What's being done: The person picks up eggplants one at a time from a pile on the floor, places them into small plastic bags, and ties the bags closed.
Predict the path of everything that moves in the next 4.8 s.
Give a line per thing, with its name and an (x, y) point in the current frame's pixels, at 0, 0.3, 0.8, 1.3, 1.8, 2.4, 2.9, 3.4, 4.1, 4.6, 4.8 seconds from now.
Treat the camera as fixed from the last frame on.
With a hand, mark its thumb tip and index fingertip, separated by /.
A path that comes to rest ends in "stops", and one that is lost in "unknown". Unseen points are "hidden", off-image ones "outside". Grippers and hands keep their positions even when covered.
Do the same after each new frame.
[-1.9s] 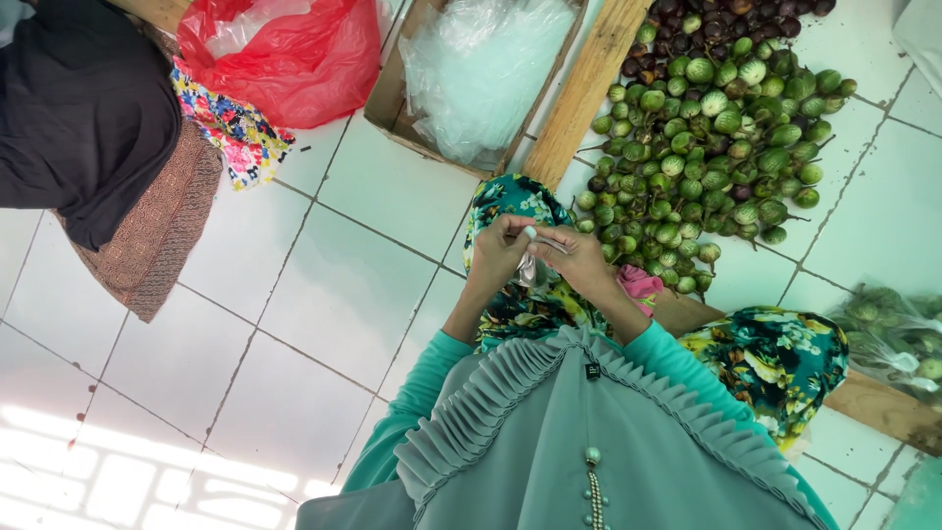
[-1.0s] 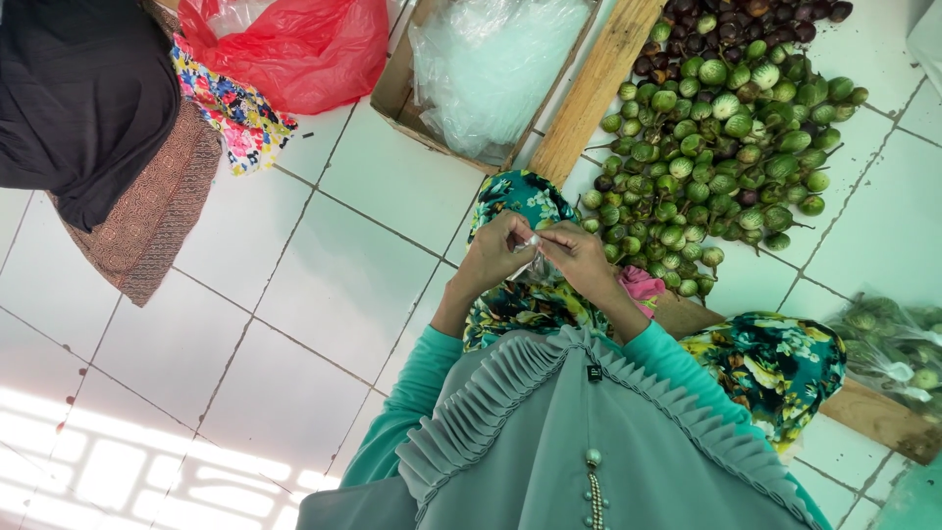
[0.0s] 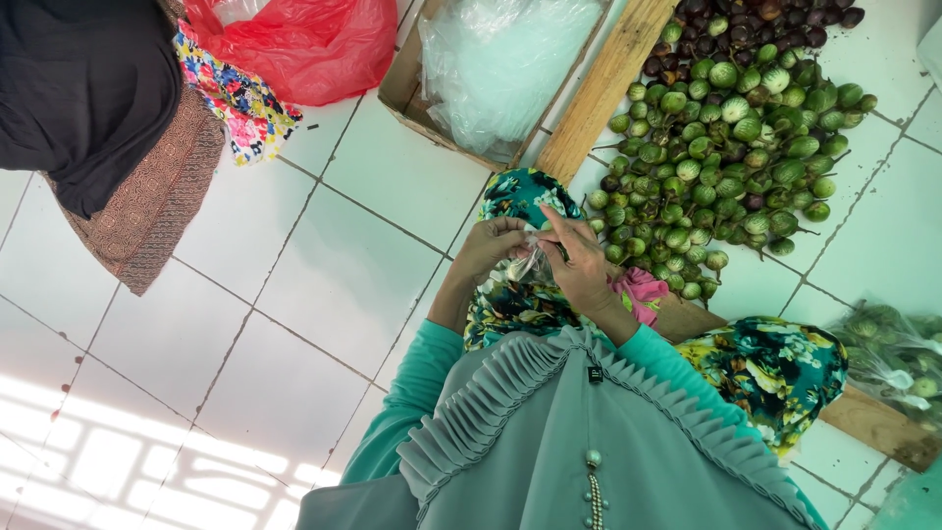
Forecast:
small knotted plastic bag of eggplants: (530, 259) (526, 261) (526, 266) (530, 270) (533, 256) (652, 218) (882, 313) (843, 336) (842, 320) stops
left hand: (530, 234)/(529, 229) (529, 240)/(529, 231) (520, 244)/(524, 230) (526, 237)/(528, 231) (526, 230)/(528, 219) (649, 232)/(637, 202) (886, 310)/(865, 265) (837, 347)/(825, 320) (628, 301)/(617, 292) (620, 292)/(621, 288) (622, 267)/(625, 265)
right hand: (542, 236)/(544, 204) (535, 236)/(537, 202) (526, 233)/(531, 233) (528, 233)/(527, 229) (537, 228)/(532, 223) (708, 208)/(714, 198) (932, 337)/(941, 334) (888, 352)/(900, 350) (621, 307)/(627, 283) (631, 306)/(619, 294) (639, 276)/(631, 264)

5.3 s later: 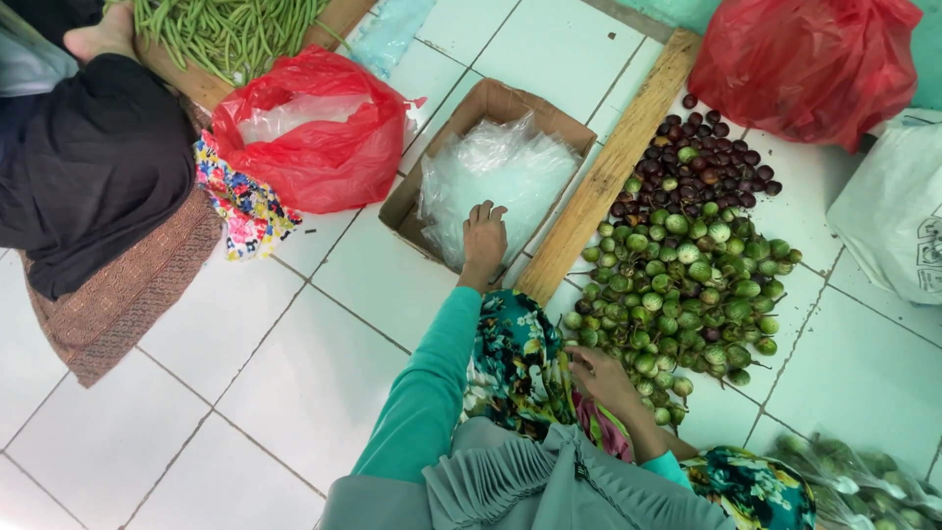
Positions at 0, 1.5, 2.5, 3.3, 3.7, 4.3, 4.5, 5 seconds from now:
pink cloth with yellow trim: (601, 424) (601, 424) (604, 408) (723, 405) (645, 392) (672, 414) (673, 403) (679, 411)
small clear plastic bag: hidden (552, 303) (558, 276) stops
round green eggplant: hidden hidden hidden (668, 325) (659, 355) (645, 402) (640, 418) (639, 417)
left hand: (500, 223)/(503, 211) (557, 276)/(573, 271) (620, 255)/(642, 247) (673, 313)/(666, 325) (662, 375)/(663, 376) (650, 432)/(647, 420) (650, 416)/(648, 411) (646, 398)/(648, 421)
right hand: (572, 364)/(565, 348) (563, 351)/(568, 340) (594, 429)/(587, 411) (723, 428)/(726, 415) (651, 403)/(656, 379) (653, 420)/(694, 380) (668, 400)/(686, 381) (660, 403)/(695, 380)

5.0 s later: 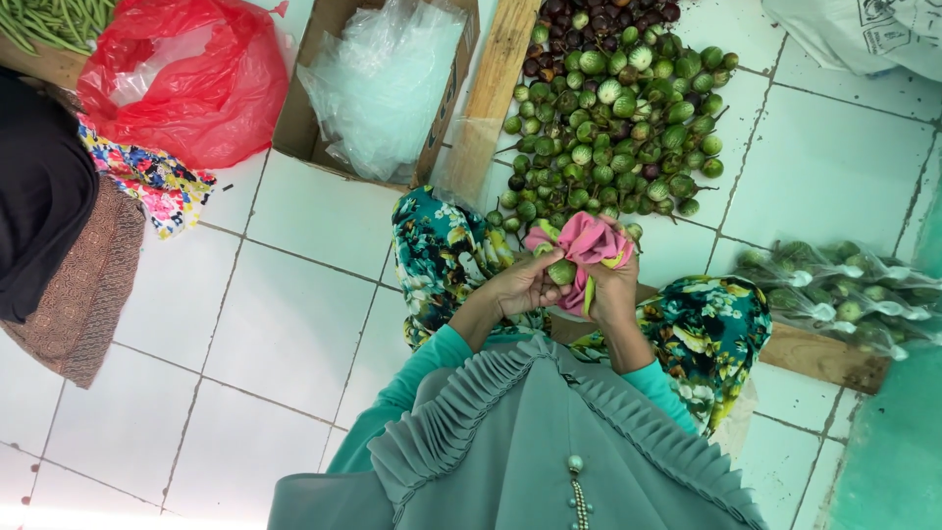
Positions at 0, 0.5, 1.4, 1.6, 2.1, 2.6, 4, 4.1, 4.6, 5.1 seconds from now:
pink cloth with yellow trim: (584, 252) (555, 261) (551, 296) (554, 301) (554, 301) (554, 301) (554, 301) (554, 301) (563, 287) (546, 281)
small clear plastic bag: (469, 159) (469, 159) (469, 159) (469, 159) (468, 159) (524, 205) (525, 210) (521, 201) (463, 167) (520, 185)
round green eggplant: (561, 272) (546, 271) (523, 270) (521, 266) (545, 278) hidden hidden hidden hidden hidden
left hand: (563, 252)/(572, 274) (557, 247)/(575, 265) (536, 269)/(521, 258) (531, 266)/(515, 246) (457, 207)/(455, 213) (530, 231)/(514, 232) (513, 185)/(517, 182) (508, 177)/(511, 174) (433, 161)/(435, 143) (618, 286)/(623, 285)
right hand: (569, 250)/(602, 218) (550, 275)/(551, 245) (547, 261)/(544, 254) (533, 249)/(528, 250) (557, 263)/(554, 263) (529, 252)/(525, 255) (543, 207)/(543, 184) (549, 200)/(549, 178) (557, 314)/(547, 293) (563, 311)/(557, 290)

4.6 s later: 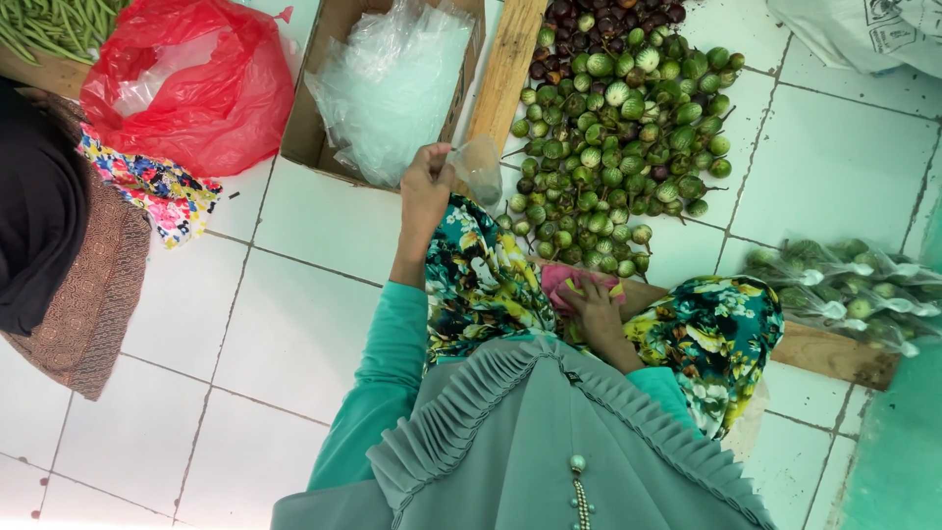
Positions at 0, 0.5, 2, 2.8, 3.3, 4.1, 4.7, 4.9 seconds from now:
pink cloth with yellow trim: (577, 289) (558, 282) (637, 274) (609, 283) (577, 307) (577, 307) (577, 307) (580, 296)
small clear plastic bag: (477, 171) (535, 188) (535, 188) (535, 188) (535, 188) (522, 167) (510, 172) (509, 170)
round green eggplant: hidden hidden (571, 269) (533, 272) (559, 232) hidden hidden hidden
left hand: (448, 166)/(450, 148) (634, 286)/(640, 285) (561, 262)/(569, 271) (537, 270)/(531, 257) (559, 228)/(552, 216) (509, 168)/(510, 146) (492, 161)/(493, 143) (487, 155)/(488, 139)
right hand: (571, 315)/(560, 294) (576, 311)/(569, 291) (653, 262)/(651, 258) (602, 275)/(618, 263) (578, 224)/(573, 237) (535, 153)/(533, 149) (578, 273)/(576, 269) (566, 315)/(565, 288)

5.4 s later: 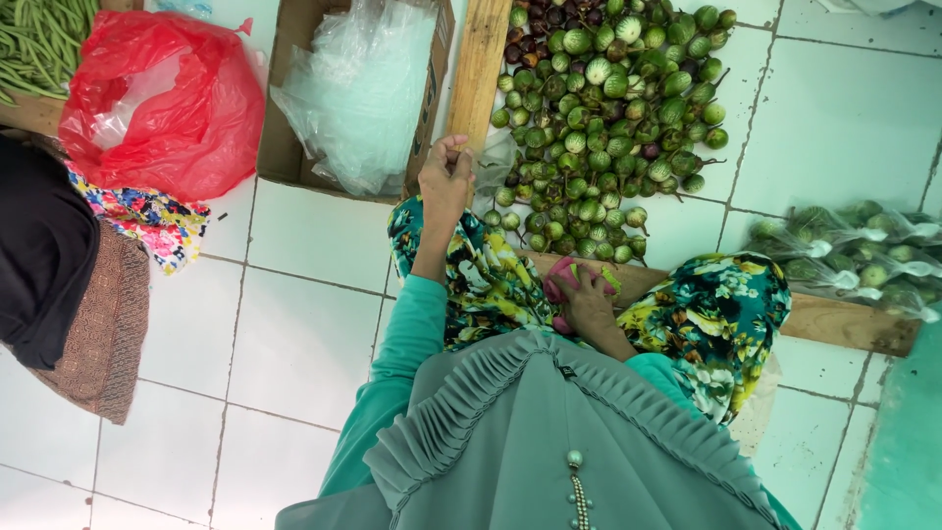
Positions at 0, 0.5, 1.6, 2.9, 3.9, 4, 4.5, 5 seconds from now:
pink cloth with yellow trim: (577, 283) (578, 284) (573, 292) (552, 287) (643, 255) (603, 267) (584, 285) (577, 308)
small clear plastic bag: (492, 162) (497, 137) stops
round dark purple eggplant: hidden hidden hidden hidden (538, 259) (549, 258) (541, 258) (558, 244)
left hand: (462, 154)/(464, 141) (548, 217)/(556, 206) (527, 188)/(506, 194) (549, 273)/(556, 270) (527, 248)/(545, 245) (541, 249)/(555, 246) (538, 250)/(545, 244) (550, 235)/(539, 206)
right hand: (566, 300)/(553, 276) (565, 302)/(553, 276) (579, 307)/(572, 287) (543, 271)/(551, 254) (658, 239)/(658, 224) (607, 255)/(601, 240) (578, 280)/(601, 261) (565, 226)/(556, 224)

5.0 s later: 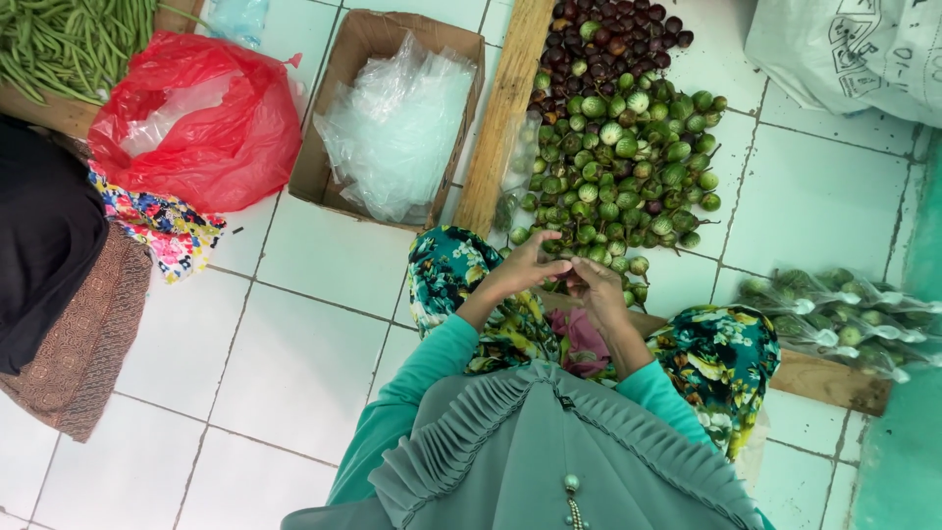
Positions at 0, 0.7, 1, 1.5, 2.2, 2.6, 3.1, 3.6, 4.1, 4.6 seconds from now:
small clear plastic bag: (518, 171) (517, 180) (518, 211) (509, 216) (519, 213) (524, 213) (559, 204) (560, 253) (582, 275) (568, 274)
round dark purple eggplant: (571, 275) (602, 298) (560, 221) hidden hidden hidden (549, 250) (557, 293) hidden hidden
left hand: (569, 264)/(556, 238) (524, 159)/(520, 161) (518, 209)/(516, 207) (502, 212)/(501, 211) (509, 203)/(509, 203) (535, 249)/(503, 187) (577, 270)/(575, 231) (584, 317)/(588, 293) (574, 321)/(577, 319) (566, 312)/(575, 310)
right hand: (577, 260)/(567, 259) (605, 277)/(595, 278) (578, 215)/(574, 220) (504, 184)/(509, 189) (536, 209)/(540, 206) (539, 205)/(550, 205) (584, 201)/(632, 112) (544, 253)/(549, 247) (624, 228)/(632, 224) (579, 324)/(579, 316)

